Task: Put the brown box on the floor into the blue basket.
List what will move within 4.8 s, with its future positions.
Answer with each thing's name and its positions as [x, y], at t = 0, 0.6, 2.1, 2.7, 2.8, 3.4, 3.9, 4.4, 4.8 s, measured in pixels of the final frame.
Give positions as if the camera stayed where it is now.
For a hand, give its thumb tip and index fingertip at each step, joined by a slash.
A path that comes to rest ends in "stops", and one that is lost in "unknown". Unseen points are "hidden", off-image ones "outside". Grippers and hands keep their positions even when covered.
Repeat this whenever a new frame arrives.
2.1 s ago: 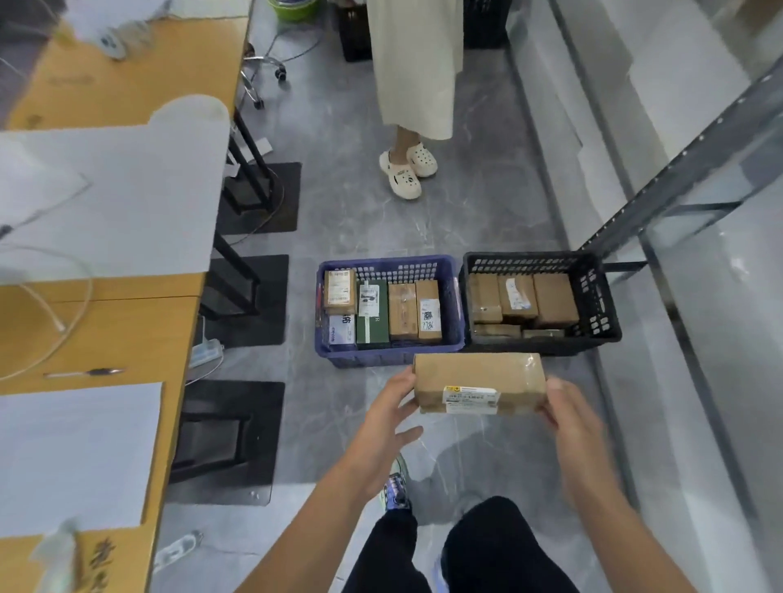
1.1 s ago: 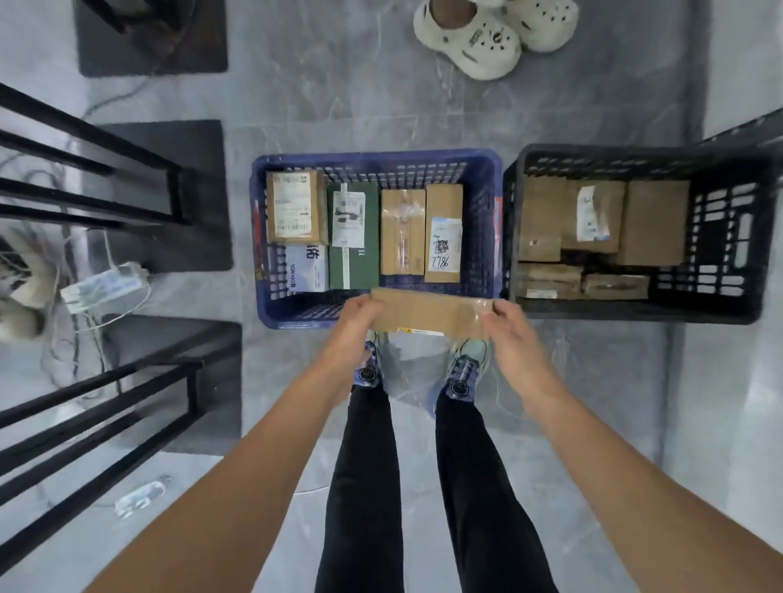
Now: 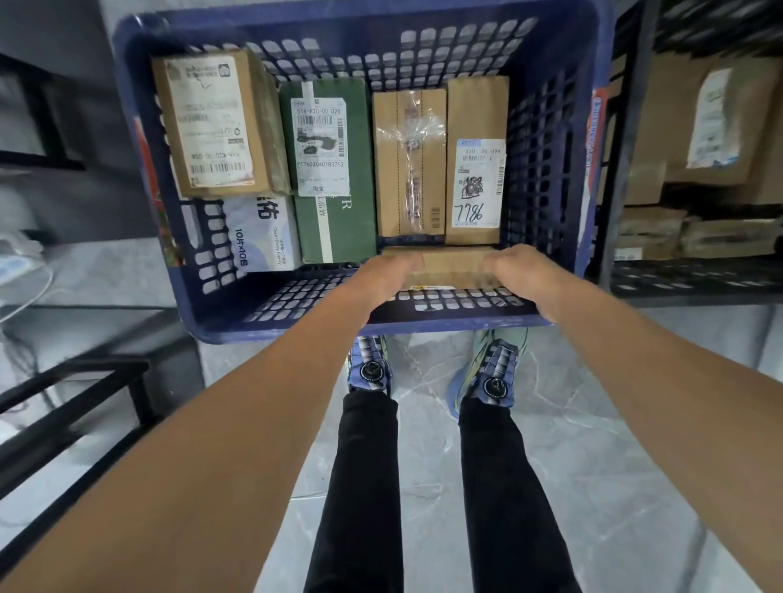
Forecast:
long narrow brown box: [442, 268] [469, 271] hidden hidden hidden hidden hidden hidden hidden
left hand: [421, 262]/[407, 270] [455, 226]/[443, 226] unknown
right hand: [484, 267]/[487, 277] [528, 239]/[527, 223] unknown

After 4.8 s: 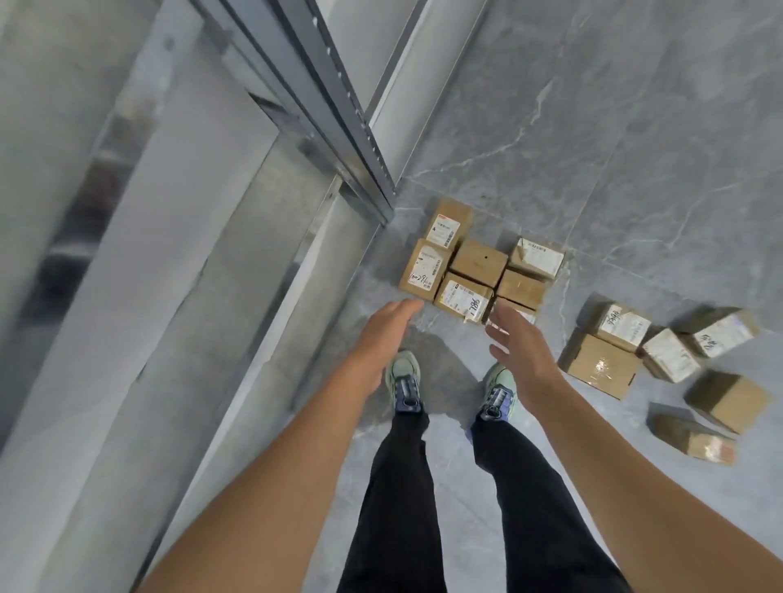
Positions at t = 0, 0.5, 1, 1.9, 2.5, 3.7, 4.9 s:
brown box with label marked 100291: [425, 269] [425, 269] [427, 269] [423, 256] [335, 306] outside outside
left hand: [420, 301]/[421, 307] [415, 253]/[418, 260] [419, 249]/[421, 260] [400, 232]/[405, 233] [253, 391]/[248, 344] outside outside
right hand: [499, 300]/[493, 303] [445, 262]/[433, 268] [439, 253]/[426, 261] [443, 252]/[441, 243] [363, 308]/[311, 277] outside outside

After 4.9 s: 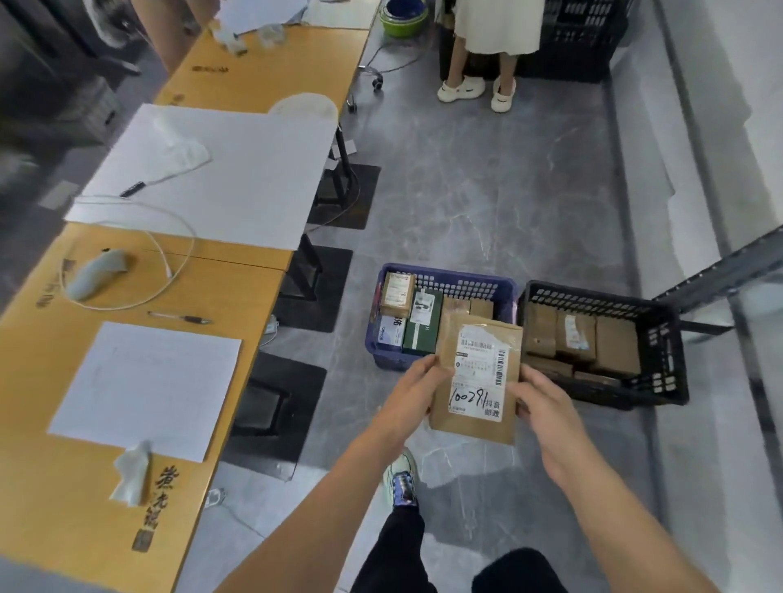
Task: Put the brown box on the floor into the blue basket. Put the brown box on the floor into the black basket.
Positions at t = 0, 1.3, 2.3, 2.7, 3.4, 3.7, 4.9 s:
brown box with label marked 100291: [477, 378] [436, 293] [429, 296] [428, 296] [436, 286] [436, 286] hidden
left hand: [449, 370]/[448, 361] [429, 283]/[431, 289] [432, 301]/[427, 297] [430, 301]/[422, 297] [442, 242]/[434, 247] [477, 189]/[466, 193] outside
right hand: [508, 384]/[503, 364] [446, 298]/[441, 294] [438, 301]/[436, 300] [435, 299]/[433, 295] [460, 250]/[465, 245] [505, 201]/[509, 195] outside

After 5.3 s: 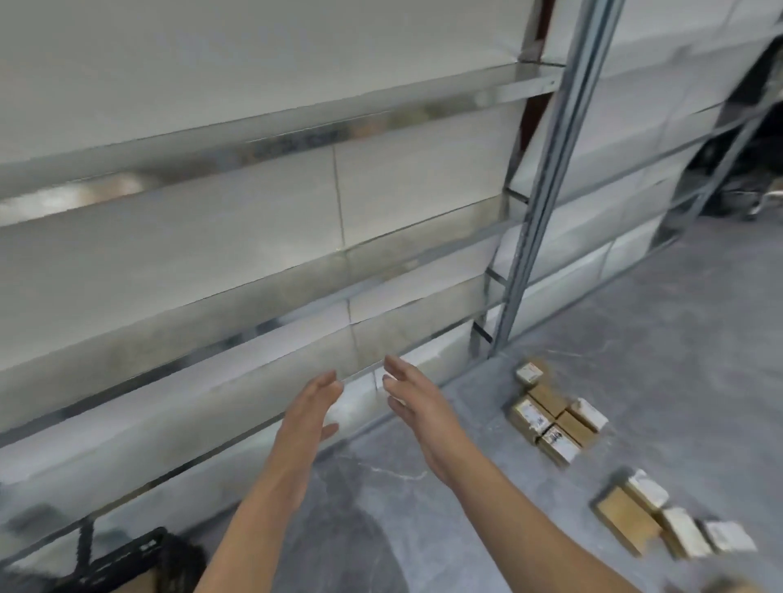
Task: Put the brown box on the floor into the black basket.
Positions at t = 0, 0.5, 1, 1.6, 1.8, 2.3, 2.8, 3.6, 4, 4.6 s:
small brown box with clear tape: hidden outside outside outside outside outside outside outside [776, 566] outside
left hand: [339, 378]/[339, 365] [478, 353]/[482, 351] [570, 389]/[576, 394] [751, 494]/[750, 499] outside outside/[780, 549] [754, 578]/[732, 577] outside [758, 523]/[769, 541] outside
right hand: [383, 380]/[384, 357] [508, 375]/[517, 364] [600, 416]/[613, 411] outside outside outside outside outside outside outside

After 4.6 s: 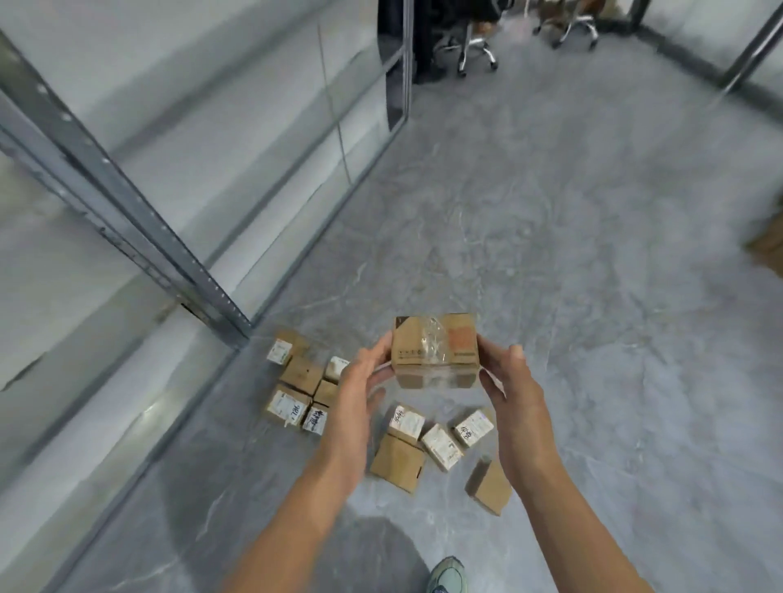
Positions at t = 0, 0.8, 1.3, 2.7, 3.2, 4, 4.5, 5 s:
small brown box with clear tape: [436, 350] outside hidden hidden hidden outside outside outside
right hand: [511, 349]/[471, 337] outside unknown

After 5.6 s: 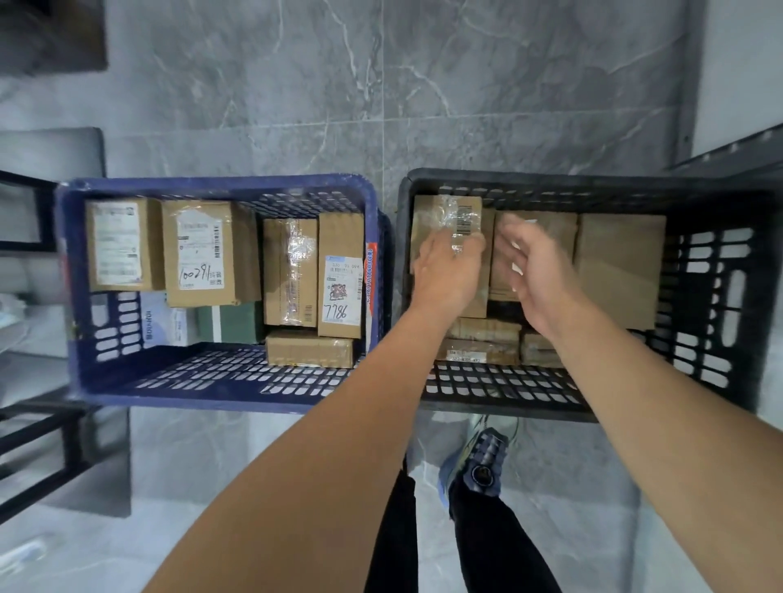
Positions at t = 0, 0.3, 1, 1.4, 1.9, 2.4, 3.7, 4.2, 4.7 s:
small brown box with clear tape: [447, 235] [510, 242] hidden hidden hidden hidden hidden hidden hidden
left hand: [479, 230]/[450, 220] [571, 134]/[499, 151] unknown
right hand: [509, 228]/[495, 216] [686, 153]/[648, 146] unknown

